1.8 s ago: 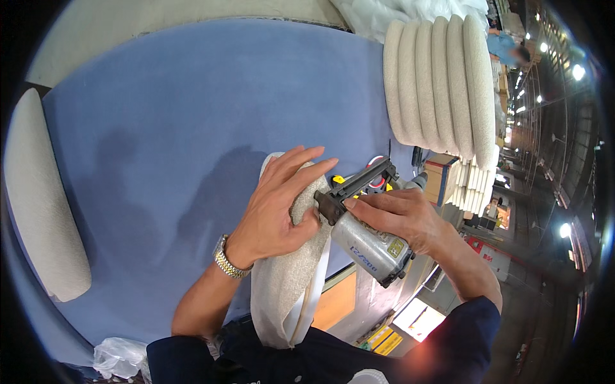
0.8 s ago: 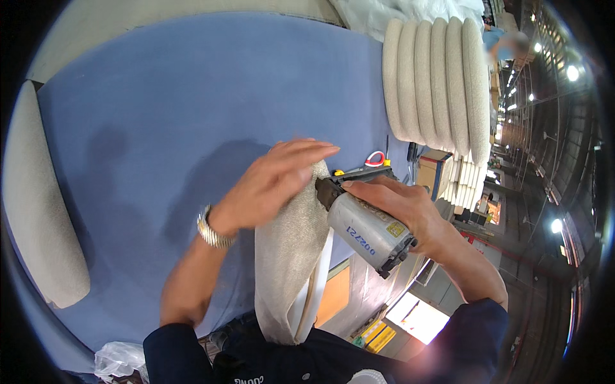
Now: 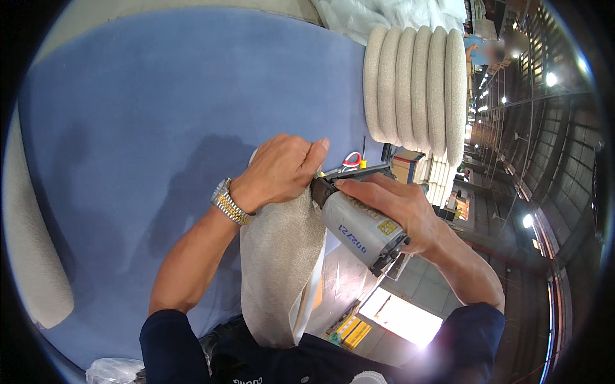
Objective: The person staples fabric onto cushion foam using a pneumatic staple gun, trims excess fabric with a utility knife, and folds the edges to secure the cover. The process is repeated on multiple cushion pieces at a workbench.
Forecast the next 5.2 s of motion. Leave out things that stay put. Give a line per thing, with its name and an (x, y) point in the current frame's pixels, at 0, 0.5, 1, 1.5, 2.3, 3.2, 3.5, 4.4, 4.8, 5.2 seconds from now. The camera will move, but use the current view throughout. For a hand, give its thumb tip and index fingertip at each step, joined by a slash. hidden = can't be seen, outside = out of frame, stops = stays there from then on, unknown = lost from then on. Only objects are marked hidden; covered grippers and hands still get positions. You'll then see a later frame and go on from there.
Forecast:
cushion with loose beige fabric cover: (282, 248) (282, 247) (282, 249) (303, 263) (296, 261) (278, 254) (281, 249) (302, 258) stops
silver pneumatic staple gun: (363, 219) (362, 223) (345, 213) (310, 236) (318, 241) stops
yellow utility knife: (317, 175) (317, 175) (317, 175) (317, 175) (317, 175) (317, 175) (317, 175) (313, 167) (379, 205) (351, 211)
left hand: (325, 143)/(303, 171) (328, 146)/(301, 173) (308, 130)/(297, 162) (312, 179)/(302, 152) (300, 198)/(294, 166) (296, 172)/(299, 148) (312, 166)/(309, 144) (314, 178)/(320, 165) (309, 177)/(308, 165) (306, 175)/(306, 165)
right hand: (360, 231)/(341, 183) (360, 233)/(343, 185) (350, 245)/(362, 199) (319, 230)/(325, 207) (303, 162)/(304, 158) (317, 143)/(317, 143) (326, 140)/(326, 141) (319, 179)/(325, 170) (373, 188)/(367, 170) (343, 190)/(351, 175)

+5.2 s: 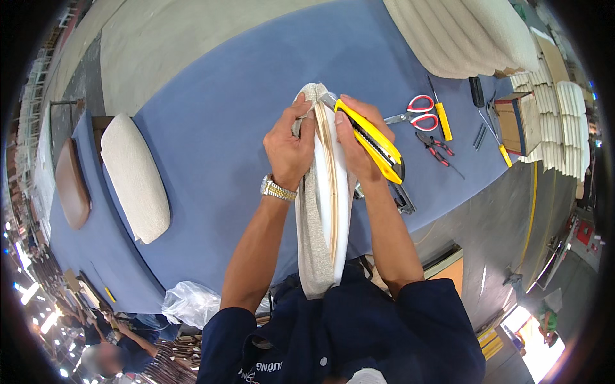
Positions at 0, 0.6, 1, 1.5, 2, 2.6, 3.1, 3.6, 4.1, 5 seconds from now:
yellow utility knife: (368, 140) (360, 139) (356, 142) (357, 147) (358, 145) (355, 150) (354, 154) (356, 152) (351, 150) (361, 150)
right hand: (339, 115)/(342, 99) (332, 115)/(337, 100) (327, 116)/(336, 102) (329, 122)/(336, 107) (329, 118)/(336, 107) (327, 122)/(331, 111) (327, 126)/(331, 115) (330, 125)/(335, 111) (324, 122)/(330, 107) (335, 122)/(339, 109)

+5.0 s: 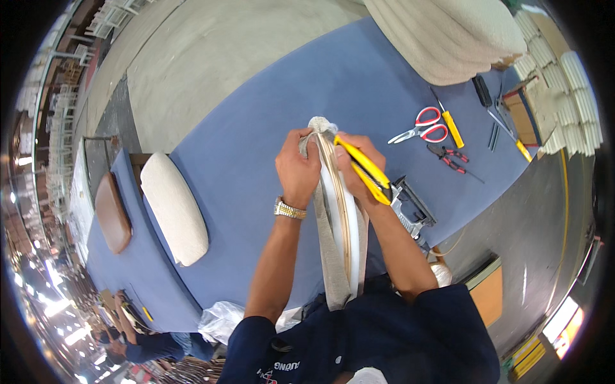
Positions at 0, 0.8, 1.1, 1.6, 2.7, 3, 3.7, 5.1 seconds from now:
cushion with loose beige fabric cover: (336, 211) (360, 218) (353, 218) (351, 221) (356, 221) (353, 221) (344, 216) (363, 212)
yellow utility knife: (363, 170) (398, 129) stops
left hand: (315, 138)/(309, 131) (338, 134)/(336, 119) (342, 152)/(333, 135) (350, 150)/(323, 112) (331, 181)/(333, 173) (342, 169)/(336, 142) (329, 136)/(325, 118) (353, 121)/(346, 111)
right hand: (340, 149)/(341, 136) (351, 131)/(356, 111) (350, 123)/(335, 113) (339, 114)/(332, 111) (326, 113)/(333, 115) (328, 108)/(327, 111) (334, 117)/(323, 109) (362, 134)/(362, 106)

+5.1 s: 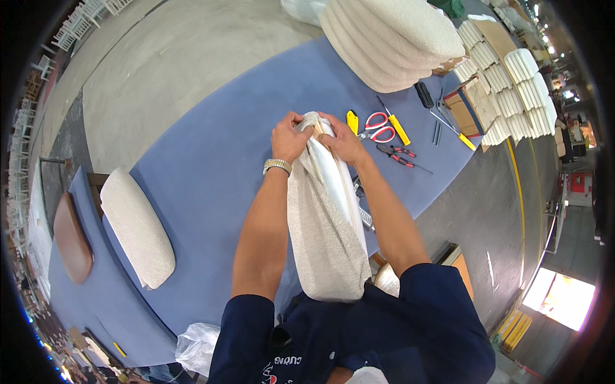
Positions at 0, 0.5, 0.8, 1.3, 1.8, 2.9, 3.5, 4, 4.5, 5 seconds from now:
cushion with loose beige fabric cover: (325, 211) (328, 211) (331, 211) (287, 229) (287, 232) (287, 230) (287, 230) (287, 247) (239, 353) (253, 353)
left hand: (309, 128)/(302, 120) (313, 129)/(305, 121) (318, 131)/(310, 122) (304, 159)/(299, 145) (306, 158)/(301, 146) (300, 158)/(296, 146) (294, 158)/(286, 146) (280, 219)/(273, 209) (231, 383)/(180, 329) (275, 367)/(221, 345)
right hand: (318, 139)/(317, 116) (323, 140)/(320, 116) (328, 140)/(324, 117) (306, 166)/(306, 152) (312, 180)/(318, 165) (304, 191)/(307, 174) (300, 191)/(304, 170) (281, 194)/(268, 166) (283, 354)/(262, 350) (277, 361)/(262, 350)

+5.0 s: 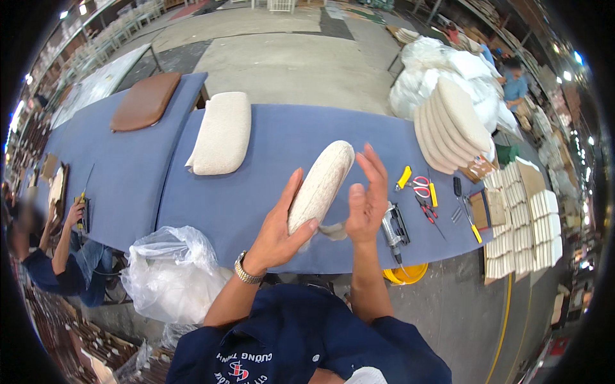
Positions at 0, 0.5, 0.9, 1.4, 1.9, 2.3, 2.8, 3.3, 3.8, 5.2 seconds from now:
cushion with loose beige fabric cover: (322, 190) (240, 213) (237, 218) (284, 190) (286, 199) (277, 205) (264, 205) (268, 203) (298, 215) (271, 222)
left hand: (319, 224)/(302, 172) (212, 223)/(203, 204) (190, 221)/(199, 215) (247, 235)/(262, 227) (274, 246)/(288, 239) (279, 259)/(257, 255) (274, 252)/(251, 246) (284, 252)/(268, 237) (325, 250)/(285, 250) (296, 249)/(267, 247)
right hand: (360, 177)/(360, 160) (282, 171)/(278, 166) (318, 220)/(317, 218) (264, 242)/(272, 229) (288, 238)/(293, 238) (280, 242)/(287, 241) (258, 239)/(265, 238) (273, 236)/(277, 235) (319, 248)/(323, 241) (275, 226)/(282, 226)

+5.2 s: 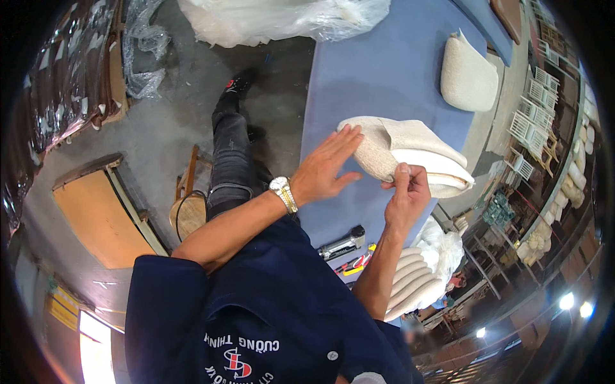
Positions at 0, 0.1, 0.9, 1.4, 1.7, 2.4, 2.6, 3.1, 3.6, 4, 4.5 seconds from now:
cushion with loose beige fabric cover: (406, 156) (411, 152) (436, 152) (437, 157) (430, 162) (424, 168) (419, 171) (417, 172) (417, 168) (423, 166) (424, 165)
silver pneumatic staple gun: (342, 245) (342, 245) (342, 245) (342, 245) (342, 245) (347, 242) (377, 242) (389, 222) (379, 216) (388, 213) (385, 211)
left hand: (354, 174)/(362, 134) (369, 178)/(384, 145) (370, 161)/(391, 140) (370, 162)/(391, 149) (366, 162)/(389, 150) (363, 165)/(387, 155) (355, 171)/(382, 163) (353, 176)/(381, 168) (347, 172)/(376, 163) (357, 167)/(384, 151) (349, 161)/(385, 148)
right hand: (403, 164)/(398, 170) (402, 159)/(396, 166) (396, 151)/(390, 159) (390, 157)/(388, 156) (367, 219)/(380, 215) (343, 237)/(353, 237) (355, 239)/(365, 231) (366, 226)/(380, 211) (361, 219)/(374, 203) (362, 213)/(376, 200) (363, 212)/(374, 202)

